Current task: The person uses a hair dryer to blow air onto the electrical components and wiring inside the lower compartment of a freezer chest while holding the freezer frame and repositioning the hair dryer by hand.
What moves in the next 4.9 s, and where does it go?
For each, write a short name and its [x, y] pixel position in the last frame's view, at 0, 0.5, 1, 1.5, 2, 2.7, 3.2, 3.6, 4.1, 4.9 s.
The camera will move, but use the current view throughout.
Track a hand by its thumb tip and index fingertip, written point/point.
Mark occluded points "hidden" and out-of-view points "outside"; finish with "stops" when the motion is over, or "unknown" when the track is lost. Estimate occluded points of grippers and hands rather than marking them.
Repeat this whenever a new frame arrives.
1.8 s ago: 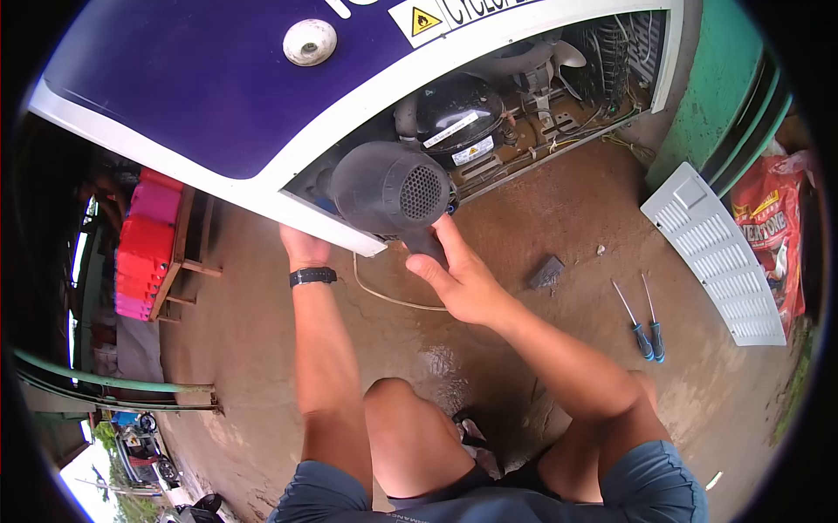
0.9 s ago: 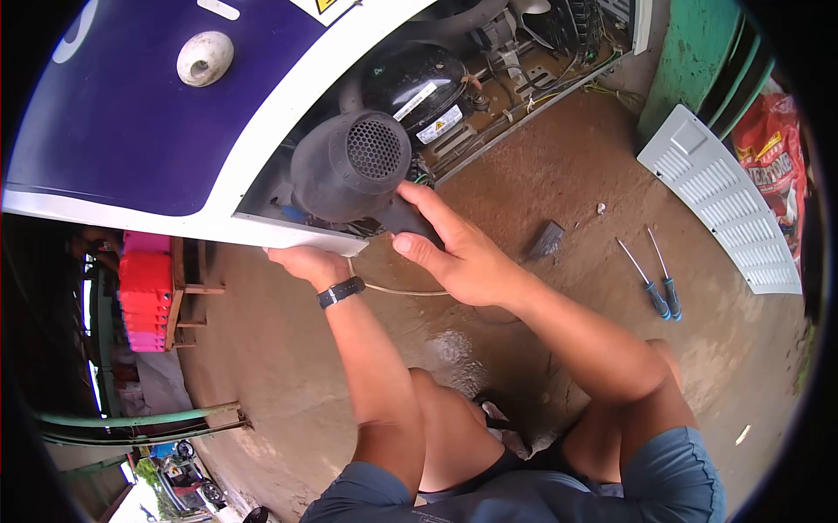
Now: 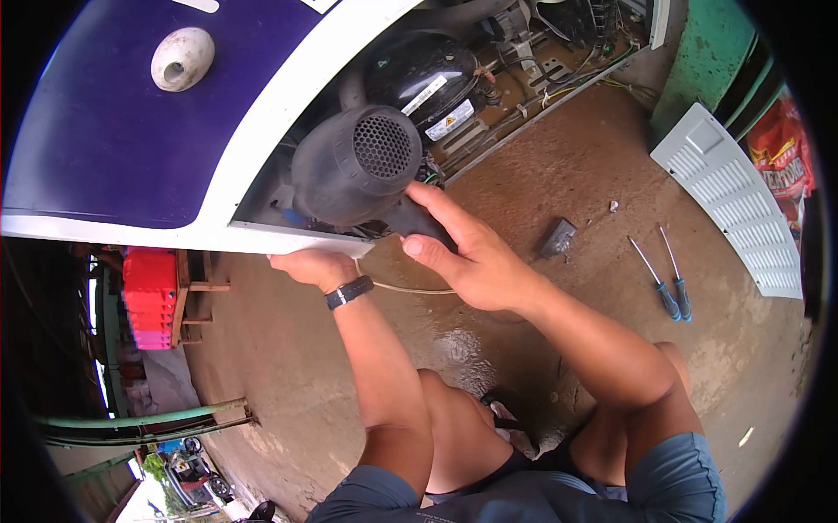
black hair dryer: [357, 166] [354, 162] [351, 159] [345, 165] [346, 183] [389, 166] [375, 158] [358, 172] [372, 160] [379, 158]
left hand: [271, 237]/[275, 211] [273, 235]/[277, 211] [273, 235]/[278, 211] [272, 242]/[283, 216] [272, 241]/[288, 208] [232, 246]/[251, 203] [258, 246]/[257, 201] [267, 247]/[270, 214] [273, 253]/[285, 211] [274, 254]/[282, 214]
right hand: [407, 245]/[399, 181] [409, 243]/[398, 178] [402, 242]/[393, 177] [387, 250]/[386, 189] [361, 280]/[389, 214] [410, 254]/[420, 202] [408, 250]/[419, 185] [405, 255]/[414, 190] [408, 253]/[415, 191] [409, 254]/[416, 196]

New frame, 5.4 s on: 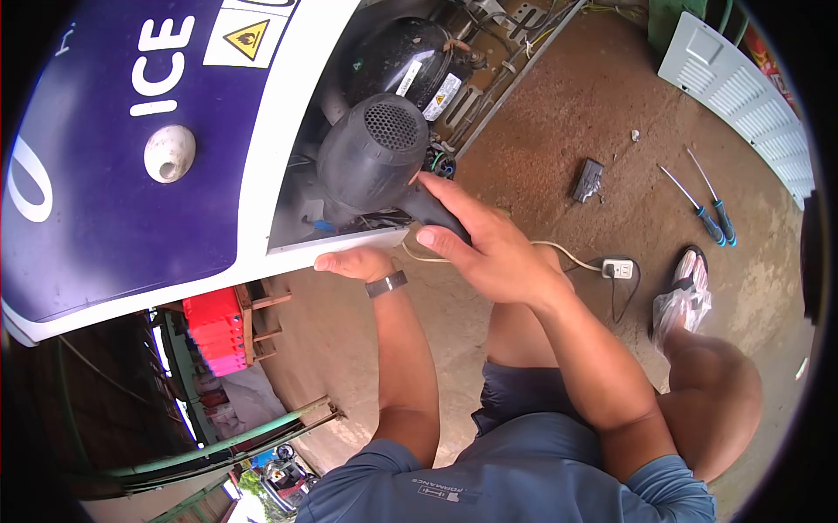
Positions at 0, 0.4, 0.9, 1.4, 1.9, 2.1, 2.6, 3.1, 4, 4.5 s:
black hair dryer: [373, 156] [367, 163] [365, 159] [397, 168] [415, 177] [416, 177] [414, 176] [409, 176] [403, 182] [407, 187]
right hand: [422, 236]/[423, 176] [423, 238]/[419, 178] [414, 239]/[415, 176] [434, 245]/[432, 192] [446, 245]/[451, 199] [447, 242]/[452, 198] [445, 240]/[448, 199] [437, 244]/[441, 202] [431, 256]/[437, 207] [435, 260]/[438, 211]

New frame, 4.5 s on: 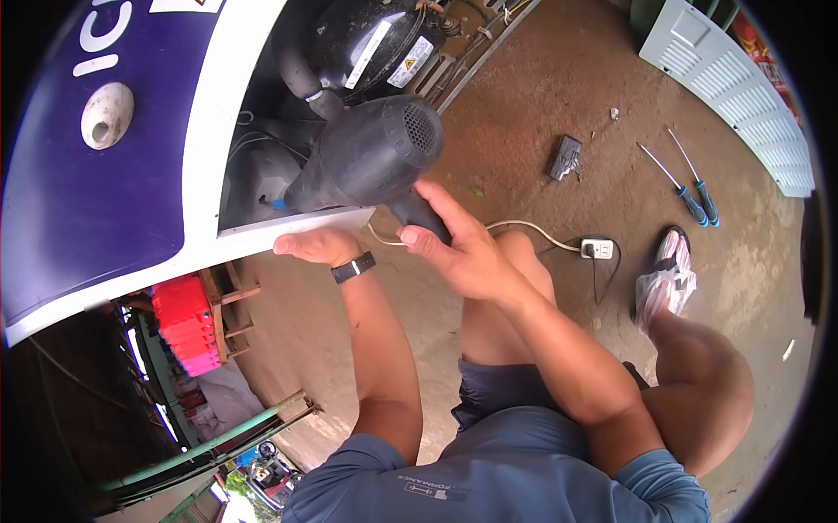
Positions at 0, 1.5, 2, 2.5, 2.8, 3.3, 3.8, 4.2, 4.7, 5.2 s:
black hair dryer: [372, 156] [425, 177] [418, 189] [406, 203] [405, 209] [406, 205] [402, 212] [401, 213] [405, 204] [407, 196]
left hand: [273, 250]/[271, 212] [279, 249]/[271, 230] [280, 249]/[271, 224] [273, 254]/[275, 218] [273, 256]/[279, 227] [275, 247]/[284, 214] [273, 248]/[283, 215] [276, 245]/[287, 211] [274, 248]/[288, 208] [279, 250]/[279, 218]
right hand: [404, 235]/[406, 183] [442, 237]/[435, 210] [434, 250]/[426, 222] [425, 259]/[412, 231] [424, 268]/[410, 234] [426, 262]/[413, 236] [422, 270]/[409, 240] [421, 270]/[408, 234] [423, 264]/[411, 230] [423, 260]/[412, 233]

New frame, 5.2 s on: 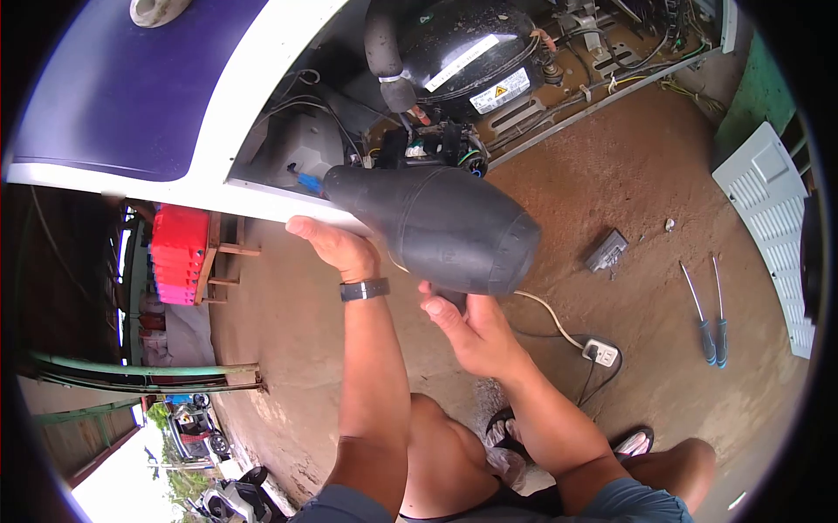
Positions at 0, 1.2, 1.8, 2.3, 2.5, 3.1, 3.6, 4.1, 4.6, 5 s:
black hair dryer: [443, 229] [441, 195] [449, 182] [428, 201] [395, 183] [348, 148] [373, 183] [402, 236] [393, 189] [406, 144]
left hand: [287, 226]/[303, 194] [285, 231]/[299, 196] [284, 232]/[295, 195] [278, 231]/[303, 182] [287, 226]/[319, 174] [280, 224]/[302, 182] [300, 231]/[331, 205] [307, 228]/[335, 200] [309, 228]/[334, 198] [299, 228]/[325, 203]
right hand: [431, 303]/[432, 269] [427, 280]/[431, 236] [449, 269]/[461, 212] [459, 280]/[467, 205] [451, 277]/[459, 183] [434, 252]/[432, 161] [418, 288]/[431, 200] [427, 327]/[424, 265] [419, 290]/[417, 222] [424, 261]/[440, 181]

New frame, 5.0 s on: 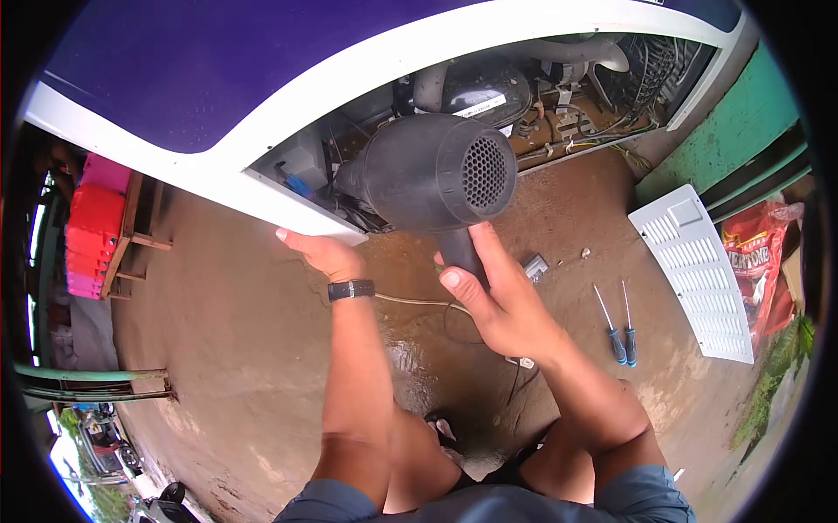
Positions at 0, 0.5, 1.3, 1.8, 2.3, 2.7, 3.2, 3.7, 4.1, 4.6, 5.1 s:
black hair dryer: [436, 175] [420, 146] [459, 129] [581, 143] [616, 169] [532, 198] [460, 164] [430, 158] [430, 170] [438, 171] [437, 171]
left hand: [273, 230]/[289, 206] [276, 226]/[287, 201] [279, 228]/[270, 225] [340, 159]/[344, 151] [321, 155]/[322, 152] [309, 162]/[313, 157] [310, 178]/[327, 156] [311, 174]/[327, 160] [310, 178]/[324, 168] [310, 181]/[322, 170] [314, 177]/[325, 163]
right hand: [446, 274]/[453, 209] [450, 255]/[460, 179] [480, 255]/[491, 177] [594, 266]/[586, 201] [619, 299]/[614, 222] [542, 313]/[542, 239] [467, 283]/[480, 212] [442, 271]/[463, 203] [436, 283]/[458, 214] [442, 281]/[466, 209] [441, 285]/[466, 207]

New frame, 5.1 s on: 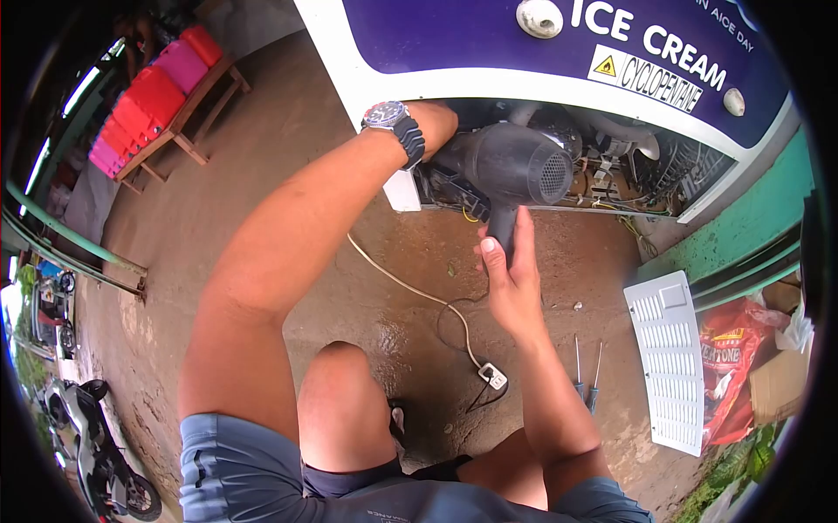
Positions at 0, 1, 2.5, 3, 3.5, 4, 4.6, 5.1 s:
black hair dryer: [512, 166] [523, 172] [511, 191] [512, 190] [519, 190] [529, 184] [522, 181] [509, 186]
left hand: [413, 140]/[423, 136] [415, 138]/[423, 131] [405, 125]/[425, 124] [408, 124]/[425, 124] [414, 129]/[426, 134] stops
right hand: [488, 238]/[518, 200] [492, 239]/[515, 210] [477, 254]/[499, 222] [486, 256]/[504, 228] [495, 261]/[515, 230] [501, 254]/[520, 223] [494, 253]/[515, 222] [484, 261]/[506, 223]

